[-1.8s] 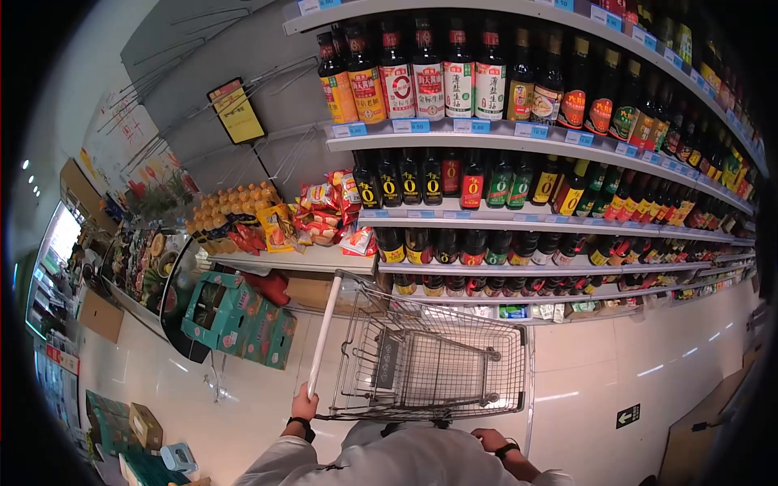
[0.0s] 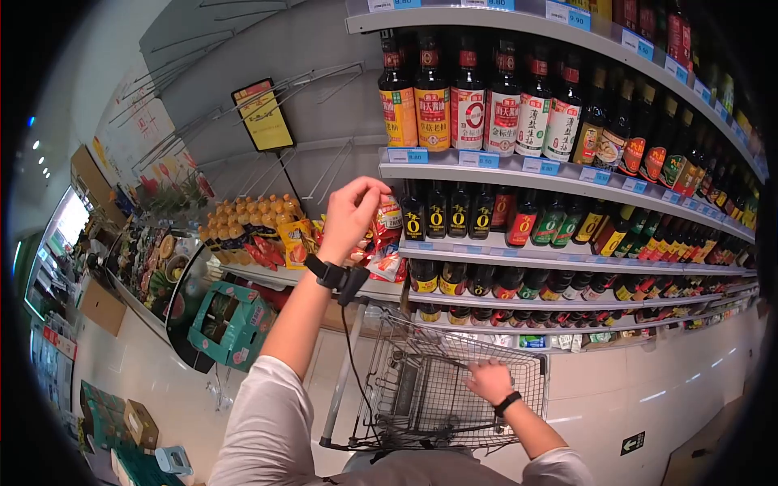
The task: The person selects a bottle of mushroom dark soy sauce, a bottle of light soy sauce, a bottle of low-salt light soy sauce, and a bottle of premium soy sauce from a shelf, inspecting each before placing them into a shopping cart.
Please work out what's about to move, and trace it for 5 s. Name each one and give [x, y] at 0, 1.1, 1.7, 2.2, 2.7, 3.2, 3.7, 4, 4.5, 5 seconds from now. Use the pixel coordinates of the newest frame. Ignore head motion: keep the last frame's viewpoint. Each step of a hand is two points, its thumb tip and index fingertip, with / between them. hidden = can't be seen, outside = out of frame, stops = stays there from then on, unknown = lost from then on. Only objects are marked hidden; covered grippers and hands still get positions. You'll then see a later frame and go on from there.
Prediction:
yellow-label dark soy sauce bottle: [397, 111] [330, 138] [383, 387] [345, 424] [366, 413] [315, 454] [312, 454] [310, 444] [327, 425] [329, 431]
left hand: [377, 190]/[385, 192] [366, 150]/[354, 141] [323, 370]/[329, 367] [307, 380]/[329, 373] [322, 380]/[342, 370] [225, 467]/[238, 461] unknown
right hand: [468, 377]/[472, 368] [429, 227]/[431, 191] [395, 420]/[379, 395] [343, 451]/[336, 431] [375, 449]/[373, 418] [354, 479]/[327, 459] [348, 475]/[323, 457] [339, 473]/[318, 447] [341, 462]/[339, 429] [331, 466]/[331, 441]

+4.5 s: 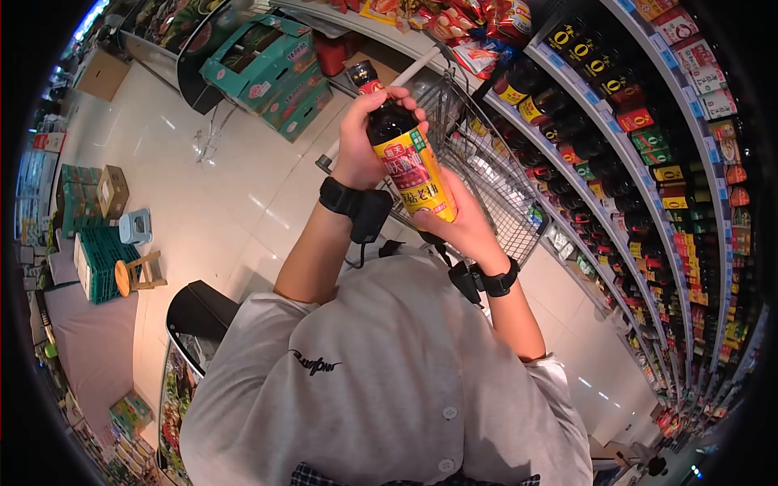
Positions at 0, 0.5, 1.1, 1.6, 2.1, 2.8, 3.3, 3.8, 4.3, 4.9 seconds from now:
yellow-label dark soy sauce bottle: [406, 160] [403, 171] [395, 170] [390, 173] [397, 175] [396, 182] [394, 178] [399, 181] [409, 181] [458, 196]
left hand: [376, 91]/[402, 92] [393, 79]/[423, 85] [378, 76]/[416, 81] [372, 74]/[408, 77] [387, 79]/[414, 88] [398, 98]/[414, 111] [389, 101]/[391, 112] [382, 99]/[382, 109] [393, 104]/[390, 113] [429, 136]/[430, 148]
right hand: [415, 217]/[426, 170] [405, 218]/[404, 185] [409, 228]/[386, 196] [397, 229]/[391, 195] [397, 230]/[402, 199] [396, 226]/[391, 209] [400, 220]/[402, 203] [426, 218]/[416, 200] [441, 219]/[437, 207] [495, 233]/[493, 208]

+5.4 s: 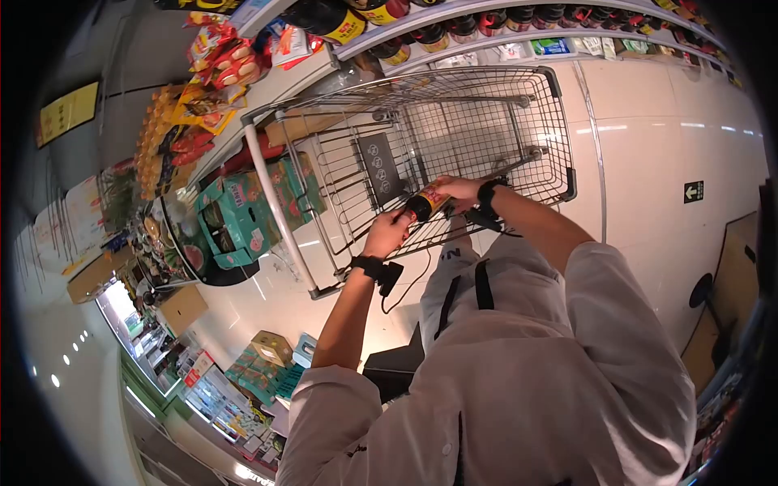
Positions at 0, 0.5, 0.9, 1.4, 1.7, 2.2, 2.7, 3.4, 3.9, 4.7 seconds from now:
left hand: [409, 214]/[411, 218] [417, 203]/[416, 211] [417, 205]/[413, 215] [418, 207]/[416, 214] [412, 215]/[408, 207] [299, 192]/[312, 181] unknown
right hand: [431, 194]/[427, 187] [409, 198]/[411, 193] [410, 200]/[410, 196] [413, 203]/[412, 203] [443, 204]/[445, 202] [543, 85]/[527, 82] unknown

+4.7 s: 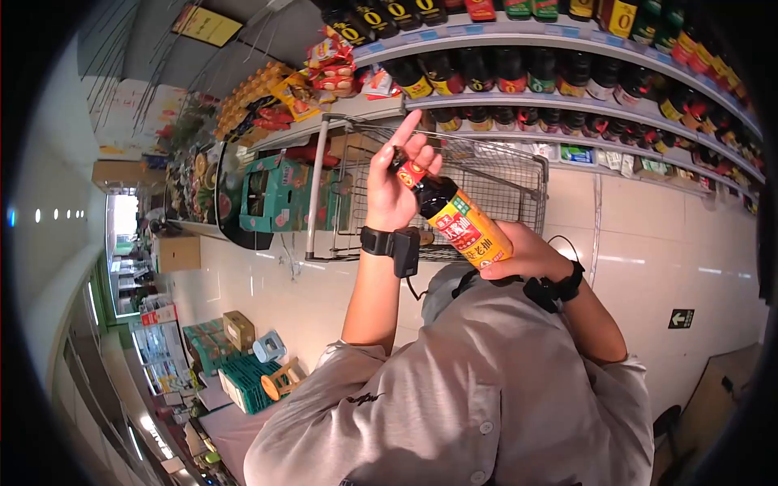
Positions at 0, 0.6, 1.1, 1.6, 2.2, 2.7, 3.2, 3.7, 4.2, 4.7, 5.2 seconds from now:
yellow-label dark soy sauce bottle: [458, 221] [481, 209] [481, 201] [480, 209] [485, 221] [473, 240] [466, 225] [469, 236] [466, 229] [467, 252] [459, 239]
left hand: [382, 146]/[414, 114] [393, 141]/[406, 121] [377, 136]/[386, 113] [388, 145]/[399, 143] [399, 158]/[420, 152] [384, 189]/[396, 162] [388, 166]/[403, 152] [386, 168]/[415, 161] [396, 164]/[416, 171] [374, 186]/[410, 163] [388, 181]/[399, 181]
right hand: [483, 269]/[479, 240] [520, 253]/[512, 204] [533, 244]/[522, 195] [534, 222]/[512, 206] [534, 243]/[508, 239] [524, 276]/[495, 254] [499, 281]/[491, 220] [507, 270]/[484, 259] [493, 271]/[483, 239] [501, 279]/[485, 264] [481, 284]/[477, 245]

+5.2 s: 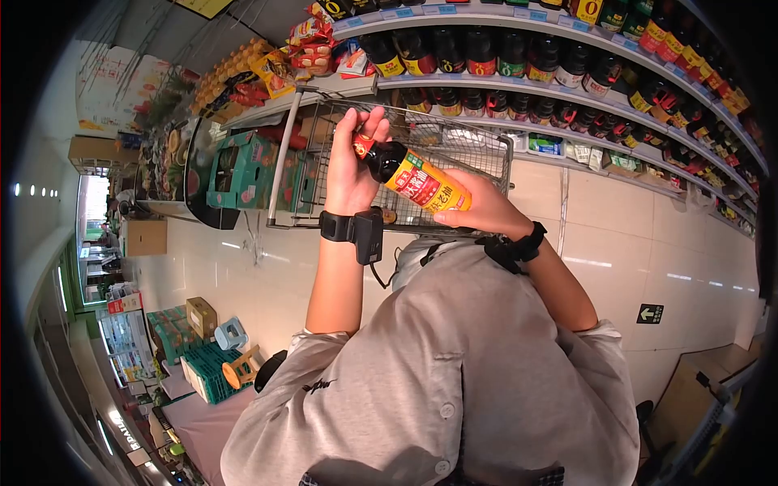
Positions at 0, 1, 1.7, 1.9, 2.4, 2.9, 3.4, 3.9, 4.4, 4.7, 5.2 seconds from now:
yellow-label dark soy sauce bottle: [417, 180] [410, 172] [403, 174] [399, 183] [387, 202] stops
left hand: [350, 112]/[360, 116] [343, 104]/[356, 111] [370, 153]/[367, 148] [386, 164]/[380, 159] [381, 191]/[375, 184] [377, 198]/[372, 192] [357, 137]/[359, 139] outside unknown
right hand: [437, 220]/[434, 185] [429, 204]/[421, 169] [414, 181]/[409, 156] [403, 186]/[411, 178] [384, 201]/[391, 200] [384, 201]/[384, 202] [447, 151]/[444, 151] outside outside outside [279, 11]/outside

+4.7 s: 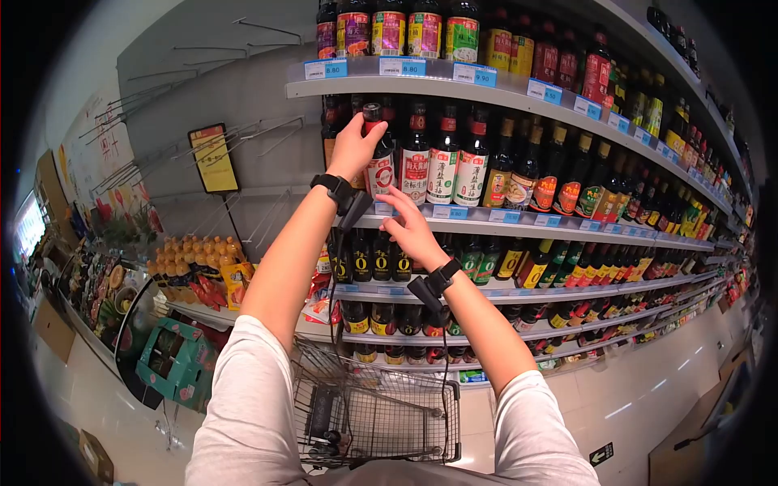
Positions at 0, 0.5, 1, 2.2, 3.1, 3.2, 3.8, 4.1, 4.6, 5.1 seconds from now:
red-and-white-label light soy sauce bottle: [379, 164] [411, 287] [444, 410] [457, 435] [453, 440] [453, 437] stops
left hand: [384, 123]/[375, 122] [402, 246]/[400, 218] [387, 389]/[377, 371] [412, 398]/[429, 378] [403, 391]/[422, 387] [406, 390]/[423, 387] [400, 392]/[419, 387] [403, 393]/[414, 385] [409, 392]/[417, 381] [416, 394]/[427, 386]
right hand: [388, 221]/[380, 197] [395, 337]/[408, 266] [451, 446]/[441, 413] [462, 462]/[452, 440] [474, 461]/[452, 444] [467, 460]/[451, 432] [462, 457]/[449, 427] [466, 458]/[453, 426] [458, 457]/[451, 423] [462, 454]/[446, 437]

